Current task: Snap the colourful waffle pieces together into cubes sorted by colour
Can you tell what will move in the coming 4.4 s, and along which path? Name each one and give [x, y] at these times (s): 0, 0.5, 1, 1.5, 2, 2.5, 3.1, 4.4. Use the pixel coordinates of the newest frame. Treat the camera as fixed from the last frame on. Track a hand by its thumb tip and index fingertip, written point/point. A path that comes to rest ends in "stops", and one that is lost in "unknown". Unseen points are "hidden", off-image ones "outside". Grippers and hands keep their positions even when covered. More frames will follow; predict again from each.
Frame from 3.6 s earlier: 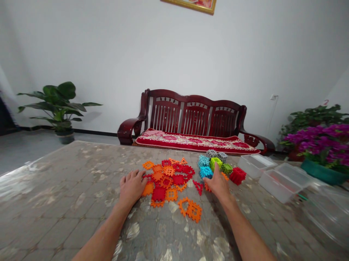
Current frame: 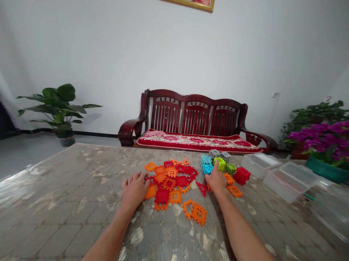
right hand: [209, 174]/[217, 160] [206, 170]/[215, 158] [204, 166]/[212, 153] [202, 169]/[211, 155] [221, 168]/[230, 157] [216, 171]/[230, 158] [218, 170]/[229, 158] [216, 168]/[226, 158]

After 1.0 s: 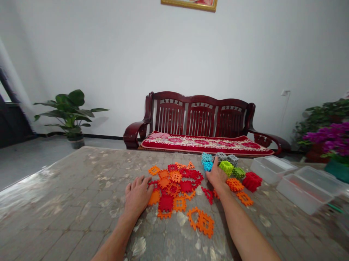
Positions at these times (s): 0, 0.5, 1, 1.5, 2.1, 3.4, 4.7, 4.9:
right hand: [210, 170]/[218, 156] [208, 173]/[218, 159] [228, 172]/[238, 161] [223, 175]/[238, 162] [225, 174]/[237, 161] [223, 172]/[233, 161] [221, 170]/[229, 159] [228, 171]/[229, 163]

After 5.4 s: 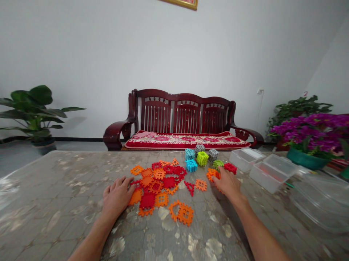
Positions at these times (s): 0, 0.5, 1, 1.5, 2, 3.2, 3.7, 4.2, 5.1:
orange lattice waffle piece: [213, 173] [212, 175] [210, 176] [210, 177] [212, 176] [214, 179] [210, 180] [212, 183] [206, 181]
right hand: [215, 177]/[218, 169] [214, 179]/[216, 172] [205, 169]/[212, 167] [210, 171]/[209, 165] [216, 175]/[211, 171] [213, 182]/[215, 171] [211, 184]/[210, 170] [216, 181]/[212, 175] [218, 181]/[217, 181]

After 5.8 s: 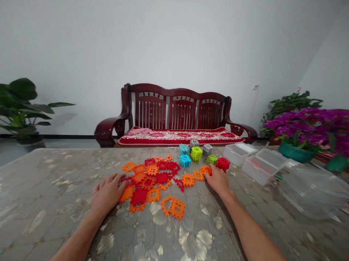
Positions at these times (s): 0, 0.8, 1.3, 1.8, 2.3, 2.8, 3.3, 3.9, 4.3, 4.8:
orange square waffle piece: hidden hidden [214, 182] [213, 178] [204, 170] [196, 175] [202, 183] [204, 173] [204, 167] [204, 168]
orange lattice waffle piece: [198, 175] [198, 175] [198, 175] [198, 175] [198, 175] [189, 179] [187, 183] stops
right hand: [207, 173]/[210, 166] [204, 169]/[208, 165] [210, 172]/[212, 168] [216, 181]/[215, 177] [206, 167]/[209, 161] [200, 172]/[195, 167] [203, 185]/[202, 177] [208, 178]/[207, 167] [207, 168]/[206, 161] [205, 173]/[207, 165]

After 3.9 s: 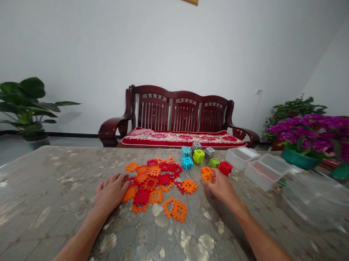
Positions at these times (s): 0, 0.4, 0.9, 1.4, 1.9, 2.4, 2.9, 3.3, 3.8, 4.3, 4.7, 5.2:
orange square waffle piece: [207, 176] [206, 170] [206, 171] [202, 166] [203, 166] hidden hidden hidden hidden hidden hidden hidden
orange lattice waffle piece: [189, 186] [189, 186] [189, 186] [189, 186] [188, 185] [195, 170] [202, 165] stops
orange window waffle piece: [179, 211] [179, 211] [179, 211] [179, 211] [179, 211] [179, 211] [179, 211] [179, 211] [179, 211] [179, 211] [182, 202] [197, 175]
right hand: [210, 181]/[210, 170] [209, 171]/[208, 164] [207, 176]/[209, 168] [206, 172]/[206, 165] [188, 190]/[188, 174] [195, 176]/[197, 164] [202, 167]/[206, 159] [195, 174]/[194, 170] [188, 187]/[186, 177] [175, 210]/[173, 197] [180, 213]/[175, 195] [202, 179]/[199, 178]

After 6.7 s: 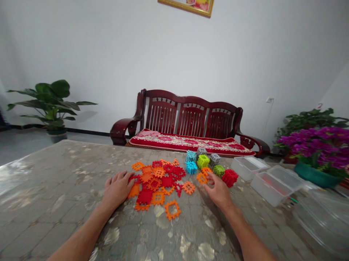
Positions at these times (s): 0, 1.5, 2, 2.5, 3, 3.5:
orange window waffle piece: [202, 178] [208, 172] stops
right hand: [205, 184]/[206, 173] [208, 173]/[215, 165] [207, 173]/[216, 164] [207, 172]/[211, 164] [164, 177]/[161, 169] [164, 177]/[158, 172]

